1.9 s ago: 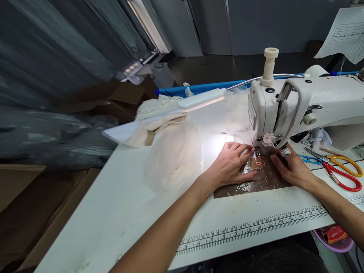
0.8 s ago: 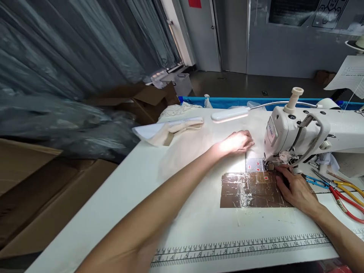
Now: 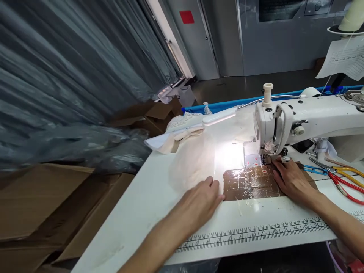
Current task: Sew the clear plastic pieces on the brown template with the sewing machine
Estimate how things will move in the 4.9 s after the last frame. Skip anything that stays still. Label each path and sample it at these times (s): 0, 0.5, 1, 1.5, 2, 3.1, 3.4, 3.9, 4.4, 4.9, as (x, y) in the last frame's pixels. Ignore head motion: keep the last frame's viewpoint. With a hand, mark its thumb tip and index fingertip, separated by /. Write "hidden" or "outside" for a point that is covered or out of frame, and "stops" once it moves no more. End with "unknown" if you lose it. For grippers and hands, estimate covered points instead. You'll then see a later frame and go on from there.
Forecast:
sheer translucent piece: (212, 179) (271, 186) (272, 184) (250, 179) (255, 187) (257, 178) (257, 181) (257, 179) stops
left hand: (221, 193)/(215, 201) (267, 201)/(276, 188) (274, 181)/(272, 181) (246, 169)/(239, 163) (259, 172)/(257, 180) (265, 180)/(265, 181) (259, 178)/(268, 181) (258, 175)/(258, 169) stops
right hand: (274, 170)/(270, 164) (278, 169)/(271, 165) (276, 166)/(277, 175) (262, 179)/(262, 181) (271, 185)/(273, 188) (273, 167)/(271, 170) (268, 177)/(262, 174) (267, 177)/(264, 176) (266, 174)/(266, 175) (265, 175)/(266, 175)

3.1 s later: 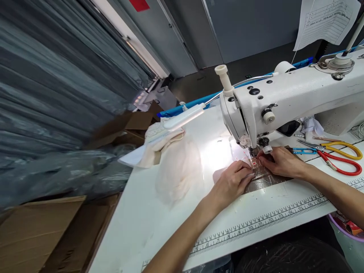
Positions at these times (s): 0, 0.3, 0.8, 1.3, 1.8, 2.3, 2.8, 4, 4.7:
sheer translucent piece: (246, 173) (246, 176) (245, 174) (245, 172) (245, 172) (244, 173) (244, 175) (245, 176) (246, 182)
left hand: (253, 173)/(254, 174) (246, 173)/(257, 173) (246, 170)/(245, 163) (247, 170)/(245, 162) (247, 169)/(244, 162) (248, 170)/(244, 161) (250, 171)/(253, 168) (265, 214)/(265, 173) (250, 170)/(249, 173)
right hand: (260, 157)/(259, 160) (257, 169)/(251, 166) (256, 169)/(253, 169) (255, 167)/(255, 167) (253, 167)/(255, 167) (254, 169)/(256, 169) (253, 165)/(256, 167) (278, 156)/(280, 162) (253, 178)/(259, 177)

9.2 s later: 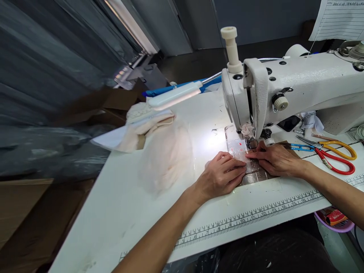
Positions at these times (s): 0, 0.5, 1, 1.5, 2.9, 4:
left hand: (244, 170)/(248, 171) (244, 170)/(247, 172) (243, 165)/(242, 160) (241, 168)/(244, 165) (243, 157)/(246, 147) (244, 156)/(244, 145)
right hand: (258, 159)/(244, 156) (257, 167)/(246, 169) (258, 167)/(246, 168) (256, 168)/(245, 169) (256, 161)/(246, 163) (257, 161)/(247, 161)

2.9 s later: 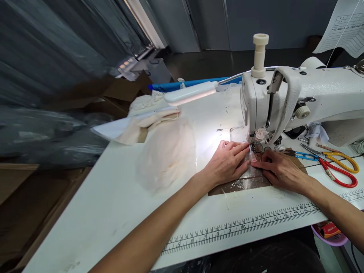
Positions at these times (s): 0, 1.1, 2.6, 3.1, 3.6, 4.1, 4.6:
sheer translucent piece: (246, 167) (246, 166) (247, 168) (246, 164) (242, 152) (239, 143) (237, 142)
left hand: (249, 160)/(251, 150) (250, 160)/(249, 149) (247, 178)/(253, 172) (246, 176)/(253, 166) (247, 173)/(250, 160) (250, 171)/(249, 155) (250, 169)/(245, 156)
right hand: (261, 166)/(251, 167) (262, 166)/(251, 165) (261, 166)/(251, 162) (261, 163)/(251, 157) (260, 164)/(252, 158) (263, 155)/(258, 155) (265, 151)/(265, 154)

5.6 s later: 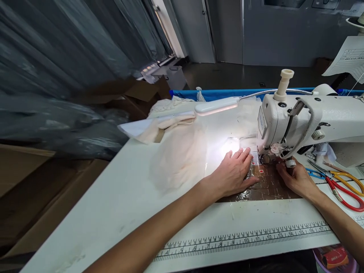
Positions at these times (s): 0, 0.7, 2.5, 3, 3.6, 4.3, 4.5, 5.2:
sheer translucent piece: hidden hidden (173, 158) (226, 179) (227, 177) (263, 206) (253, 194) (253, 175)
right hand: (278, 164)/(278, 168) (276, 168)/(269, 166) unknown

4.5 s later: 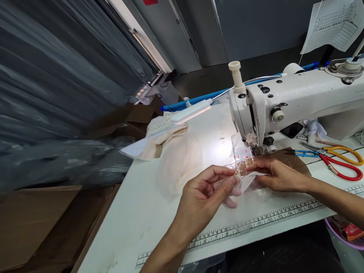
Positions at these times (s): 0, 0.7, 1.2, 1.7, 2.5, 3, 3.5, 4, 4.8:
sheer translucent piece: (242, 184) (246, 167) (244, 167) (244, 164) (247, 170) (246, 168) (242, 160) (243, 164) (245, 164)
left hand: (237, 177)/(233, 175) (253, 173)/(255, 162) (248, 160)/(248, 153) (250, 169)/(252, 170) (245, 158)/(245, 151) (242, 170)/(252, 165) (244, 166)/(247, 170) (250, 168)/(249, 172) (251, 167)/(252, 169)
right hand: (256, 178)/(244, 179) (256, 158)/(257, 160) (256, 162)/(255, 162) (262, 158)/(255, 157) (258, 165)/(252, 161) (258, 164)/(251, 162) (259, 160)/(251, 157) (257, 164)/(250, 160) (261, 163)/(251, 159)

